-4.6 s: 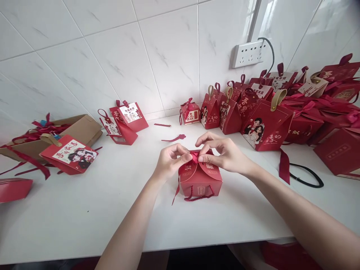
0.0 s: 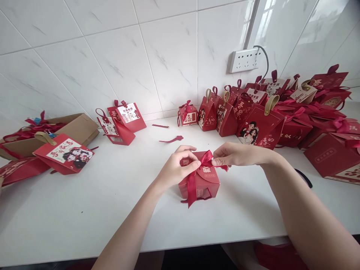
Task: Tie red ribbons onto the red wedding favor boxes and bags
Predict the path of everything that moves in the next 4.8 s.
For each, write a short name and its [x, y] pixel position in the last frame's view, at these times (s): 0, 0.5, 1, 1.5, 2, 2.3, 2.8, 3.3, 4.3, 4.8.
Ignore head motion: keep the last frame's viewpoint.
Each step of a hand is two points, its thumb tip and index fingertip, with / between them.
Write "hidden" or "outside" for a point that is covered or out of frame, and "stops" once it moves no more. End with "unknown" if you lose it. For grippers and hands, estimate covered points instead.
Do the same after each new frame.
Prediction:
red favor box with ribbon bow and cord handles: [200, 178] [200, 178] [199, 178] [196, 182] [197, 184] [197, 182] [185, 165] [184, 163] [186, 159] [183, 159]
left hand: [200, 162]/[198, 167] [200, 160]/[197, 166] [200, 159]/[199, 164] [201, 159]/[199, 164] [202, 162]/[198, 165] [201, 161]/[198, 165] [180, 146]/[180, 147] [173, 147]/[162, 160] [174, 148]/[164, 156] [177, 140]/[176, 142]
right hand: [211, 165]/[226, 167] [217, 183]/[235, 192] unknown

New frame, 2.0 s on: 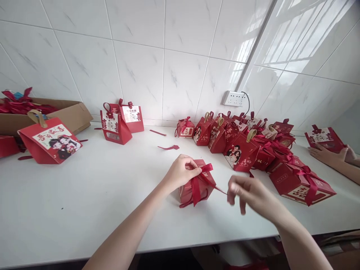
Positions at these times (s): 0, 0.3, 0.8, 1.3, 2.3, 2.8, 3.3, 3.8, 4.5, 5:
red favor box with ribbon bow and cord handles: [196, 186] [196, 185] [185, 170] [185, 167] [186, 164] [183, 164] [183, 164] [185, 164] [180, 156] [178, 154]
left hand: [202, 168]/[198, 171] [201, 167]/[198, 170] [184, 152]/[183, 154] [180, 152]/[166, 162] [178, 153]/[167, 158] [182, 147]/[178, 149] [189, 157]/[186, 151] [190, 158]/[188, 153] [183, 154]/[171, 140] [181, 152]/[166, 142]
right hand: [220, 186]/[228, 196] [203, 164]/[210, 173] [189, 149]/[194, 158] [191, 150]/[197, 161] [198, 150]/[200, 159] [195, 149]/[199, 160] [194, 151]/[198, 158] [195, 159]/[190, 163] [189, 159]/[193, 161] [187, 161]/[190, 166]

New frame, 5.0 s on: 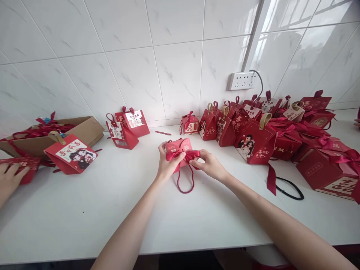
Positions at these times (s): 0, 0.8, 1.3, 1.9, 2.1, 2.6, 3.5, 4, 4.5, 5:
red favor box with ribbon bow and cord handles: [181, 154] [178, 153] [183, 156] [182, 153] [181, 154] [187, 153] [189, 151] [191, 151] [186, 154] [189, 154]
left hand: [183, 152]/[168, 143] [179, 149]/[165, 143] [186, 152]/[170, 143] [180, 148]/[173, 150] [176, 147]/[172, 152] [178, 148]/[178, 153] [179, 147]/[179, 154] [180, 152]/[179, 157] [185, 150]/[175, 143] [195, 166]/[172, 140]
right hand: [190, 161]/[194, 165] [192, 166]/[199, 169] [197, 147]/[197, 157] [194, 152]/[201, 159] [194, 153]/[200, 159] [200, 144]/[203, 153] [203, 144]/[208, 151] [204, 142]/[202, 147] [196, 150]/[197, 153] [202, 143]/[203, 154]

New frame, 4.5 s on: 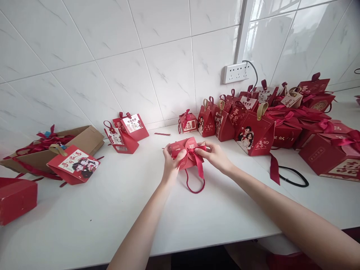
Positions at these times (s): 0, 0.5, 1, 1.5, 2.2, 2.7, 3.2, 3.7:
left hand: [184, 149]/[173, 144] [195, 164]/[171, 140] [194, 171]/[172, 141] [198, 169]/[173, 141] [190, 155]/[176, 144] [189, 154]/[175, 144] [188, 152]/[175, 145] [177, 150]/[172, 156]
right hand: [194, 148]/[196, 151] [200, 140]/[203, 152] [203, 137]/[201, 149] [192, 151]/[198, 143] [193, 151]/[194, 145] [192, 154]/[193, 145] [196, 144]/[195, 152] [196, 144]/[201, 153]

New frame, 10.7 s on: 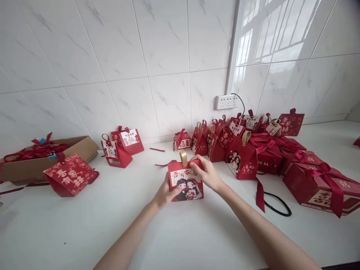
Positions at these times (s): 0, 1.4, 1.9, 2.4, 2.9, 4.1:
red favor bag with cartoon couple on white panel and gold loop: [186, 182] [183, 189] stops
left hand: [180, 186]/[177, 171] [183, 167]/[183, 171] [183, 168]/[179, 170] [183, 171]/[181, 170] stops
right hand: [191, 163]/[190, 166] [189, 173]/[186, 173] [187, 170]/[186, 171] [189, 168]/[186, 172] stops

